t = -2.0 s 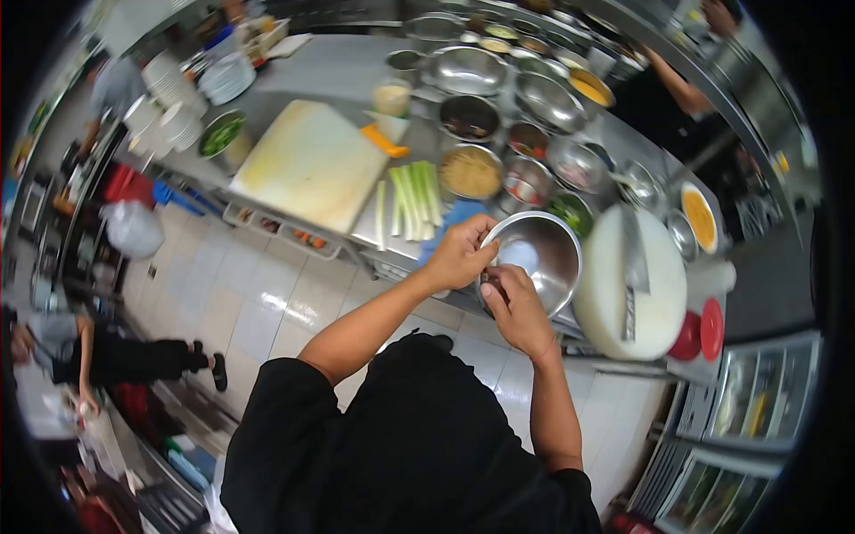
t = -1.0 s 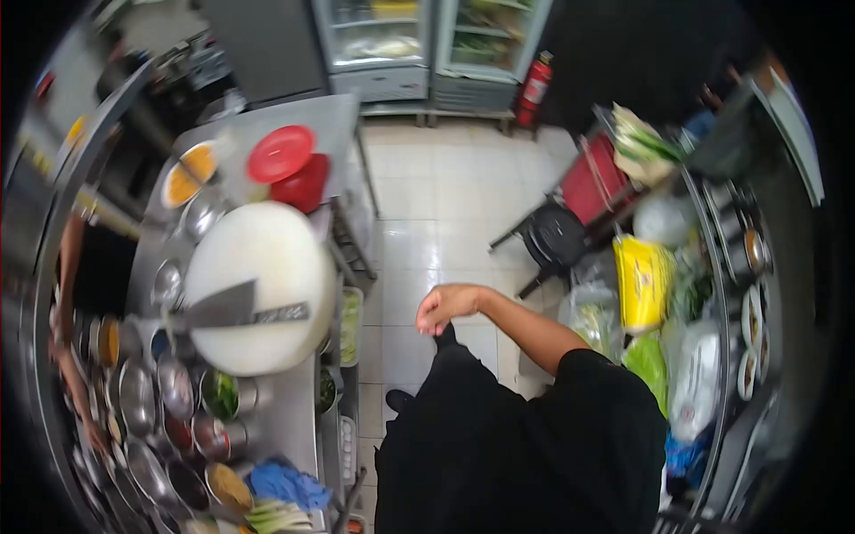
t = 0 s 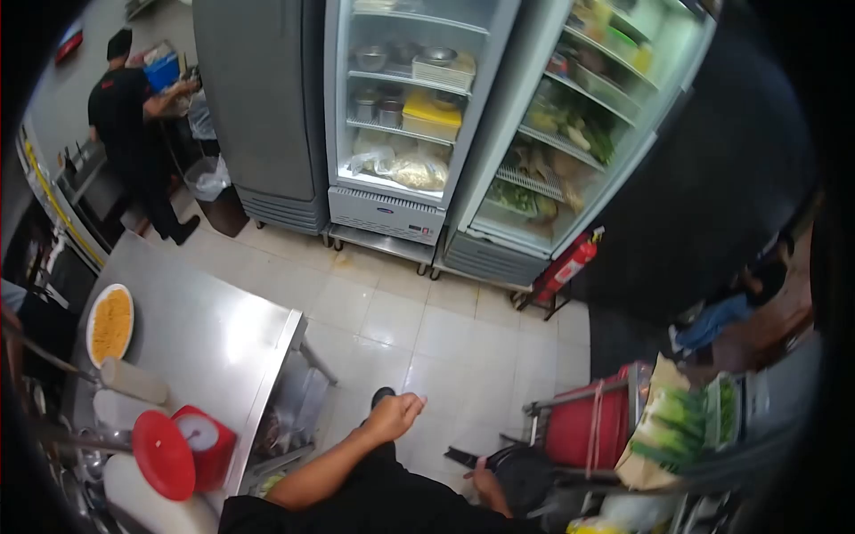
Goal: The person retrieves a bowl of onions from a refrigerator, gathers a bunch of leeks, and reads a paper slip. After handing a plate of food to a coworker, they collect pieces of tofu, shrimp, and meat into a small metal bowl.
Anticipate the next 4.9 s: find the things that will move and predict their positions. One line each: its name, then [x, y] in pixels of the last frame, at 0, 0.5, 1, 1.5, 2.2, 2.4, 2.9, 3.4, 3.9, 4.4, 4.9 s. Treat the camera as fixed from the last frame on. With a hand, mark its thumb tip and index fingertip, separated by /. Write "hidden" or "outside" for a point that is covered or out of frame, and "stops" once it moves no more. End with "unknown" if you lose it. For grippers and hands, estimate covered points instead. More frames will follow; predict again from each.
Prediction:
glass refrigerator door with grey frame: [407, 100] [407, 100] [407, 100] [404, 69] [397, 60] [395, 55] [479, 117] [566, 180] [569, 222] [495, 251] [490, 247]
left hand: [425, 398]/[420, 406] [372, 211]/[382, 209] [341, 88]/[339, 91] [338, 66]/[331, 71] [339, 63]/[331, 70] [336, 66]/[328, 72] [313, 95]/[311, 103] [371, 103]/[372, 109] [403, 99]/[402, 107] [416, 100]/[416, 99] [433, 95]/[434, 100]
right hand: [480, 455]/[464, 473] [465, 325]/[465, 332] [431, 240]/[439, 245] [405, 170]/[404, 180] [348, 160]/[344, 172] [350, 165]/[345, 178] [357, 205]/[359, 218] [406, 269]/[403, 271] [428, 306]/[432, 307] [430, 307]/[435, 317] [440, 313]/[445, 317]

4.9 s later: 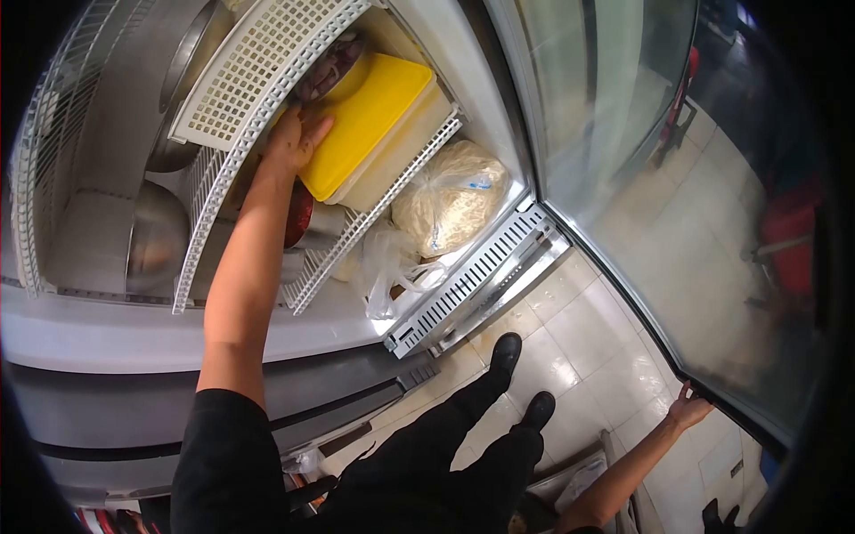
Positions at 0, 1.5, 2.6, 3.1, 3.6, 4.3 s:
glass refrigerator door with grey frame: [688, 214] [715, 409] [105, 251] hidden hidden hidden
steel bowl of sliced red onions: [330, 69] [441, 468] [471, 454] [664, 422] hidden hidden
left hand: [297, 101]/[310, 103] [403, 449]/[409, 453] [430, 434]/[433, 433] [639, 401]/[632, 401] unknown

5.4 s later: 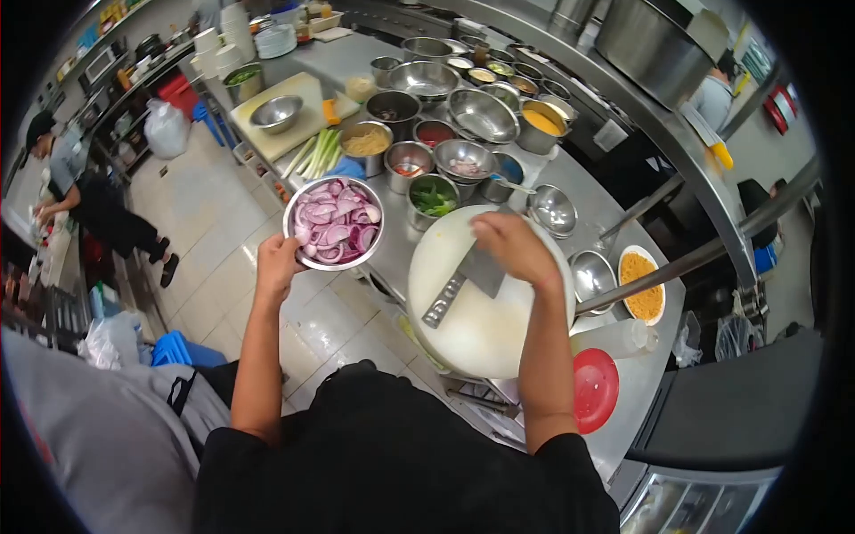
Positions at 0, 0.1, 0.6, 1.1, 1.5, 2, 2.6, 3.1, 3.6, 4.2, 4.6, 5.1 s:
steel bowl of sliced red onions: [334, 223] [345, 211] [363, 135] [404, 79] [471, 64] [471, 82] [474, 75] hidden hidden hidden hidden hidden
left hand: [300, 237]/[305, 241] [310, 220]/[317, 222] [333, 129]/[331, 134] [318, 74]/[326, 81] [209, 143]/[215, 151] [216, 205]/[217, 210] [223, 255]/[225, 251] [214, 259]/[222, 266] [211, 356]/[198, 355] [281, 428]/[273, 424] outside/[390, 523] outside
right hand: [480, 227]/[476, 220] [456, 219]/[449, 216] [405, 145]/[407, 152] [427, 86]/[424, 91] [482, 71]/[479, 73] [492, 77]/[489, 82] [483, 76]/[485, 79] [224, 69]/[231, 84] [160, 272]/[166, 269] [242, 490]/[271, 507] outside outside

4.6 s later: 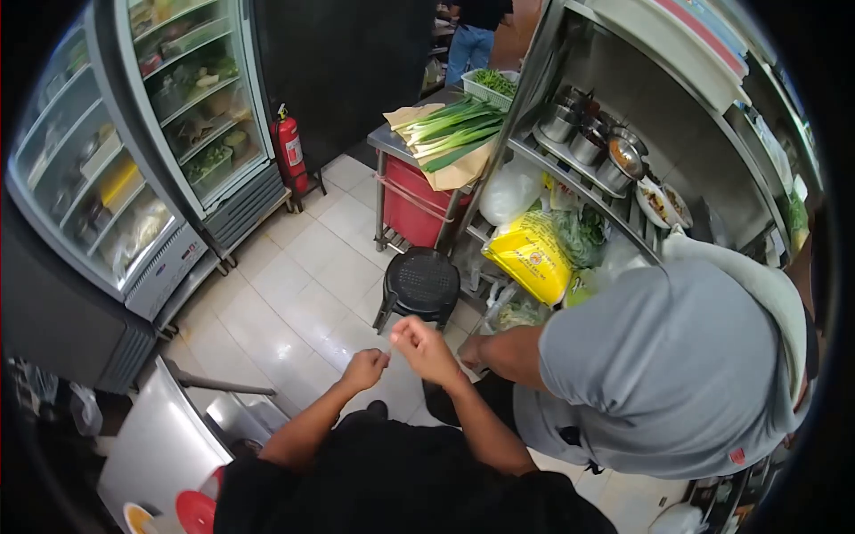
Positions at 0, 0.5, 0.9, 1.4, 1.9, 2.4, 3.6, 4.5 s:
bunch of long green leeks: [452, 131] [452, 131] [452, 131] [451, 124] [452, 118] [460, 126] [449, 105] [455, 109]
left hand: [388, 356]/[383, 368] [317, 313]/[312, 320] [324, 224]/[325, 215] [387, 114]/[393, 109] [430, 118]/[426, 116] [441, 129]/[432, 128] [439, 102]/[445, 113] [433, 112]/[443, 123]
right hand: [397, 330]/[395, 325] [378, 206]/[377, 224] [421, 149]/[423, 154] [443, 157]/[457, 162] [449, 137]/[459, 147] [447, 138]/[459, 151] [441, 104]/[442, 111] [430, 115]/[441, 116]

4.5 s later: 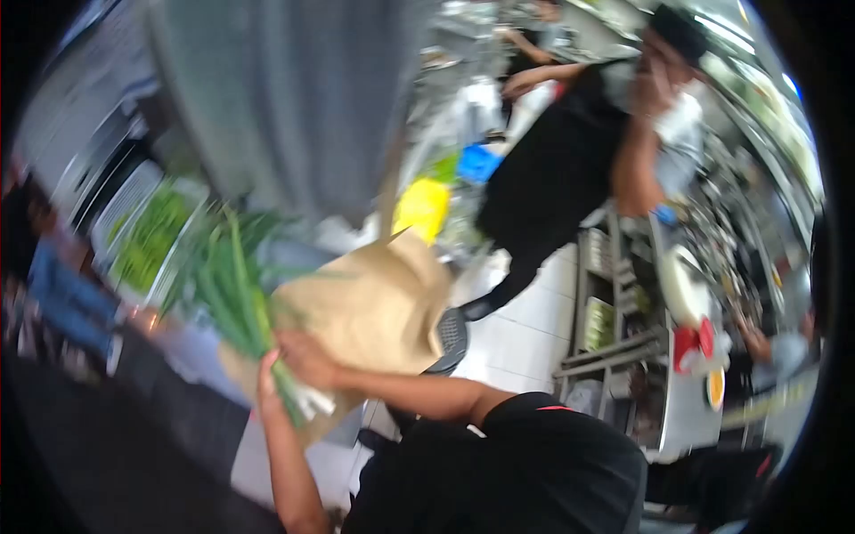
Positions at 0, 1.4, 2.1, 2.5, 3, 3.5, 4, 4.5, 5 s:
bunch of long green leeks: [243, 307] [238, 346] [284, 357] [293, 364] [364, 454] [487, 466] [597, 389] [628, 330] [647, 298]
sheet of brown paper: [358, 314] [470, 341] [465, 217] [457, 238] [457, 235] stops
left hand: [271, 346]/[273, 329] [273, 407]/[280, 377] [351, 374]/[333, 354] [359, 386]/[343, 360] [422, 496]/[412, 468] [519, 519]/[514, 495] [597, 425]/[597, 420] [622, 351]/[620, 355] [634, 303]/[632, 312]
right hand: [283, 350]/[275, 331] [498, 319]/[487, 313] [460, 226]/[463, 216] [468, 230]/[469, 232] [514, 383]/[517, 380] [523, 420]/[521, 417] [573, 419]/[571, 419] [588, 399]/[589, 399] [605, 387]/[597, 387]

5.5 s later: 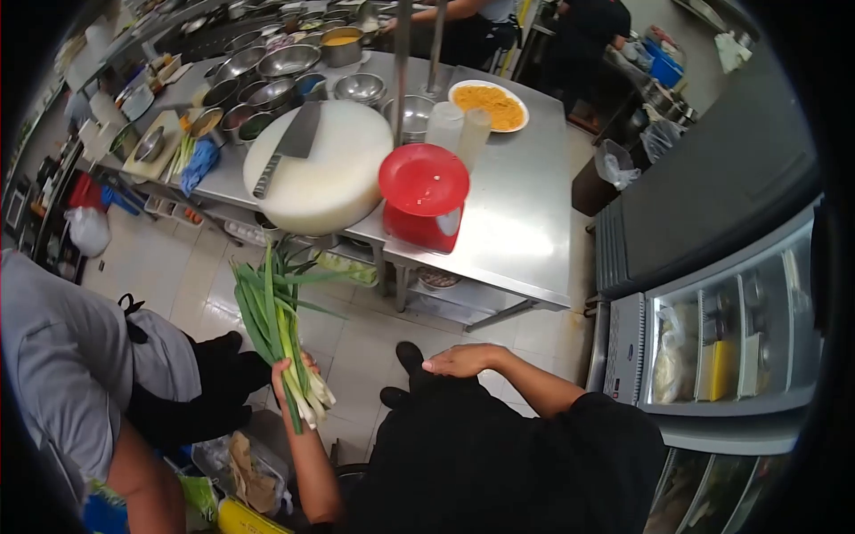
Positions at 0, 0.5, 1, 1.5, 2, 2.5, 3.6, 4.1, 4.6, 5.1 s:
bunch of long green leeks: [277, 327] [226, 300] [181, 268] [112, 240] [82, 241] [62, 236] [87, 168] [106, 160] stops
red kitchen scale: [423, 196] [423, 196] [410, 188] [395, 187] stops
steel pot of chopped greens: [124, 142] [124, 142] [124, 142] [124, 142] [124, 142] [124, 142] [139, 121] [148, 111] [136, 111] [136, 111]
left hand: [287, 358]/[301, 349] [234, 321]/[247, 311] [186, 280]/[197, 272] [115, 245]/[122, 237] [86, 249]/[92, 240] [66, 238]/[71, 234] [95, 154]/[96, 157] [115, 141]/[116, 150] [129, 133]/[127, 148] [126, 128]/[134, 144]
right hand: [426, 363]/[428, 365] [462, 164]/[460, 157] [416, 148]/[412, 146] [234, 119]/[235, 119] [135, 138]/[140, 135] [116, 137]/[125, 136] [148, 105]/[148, 109] [155, 100]/[156, 103] [140, 98]/[145, 96] [131, 138]/[133, 130]

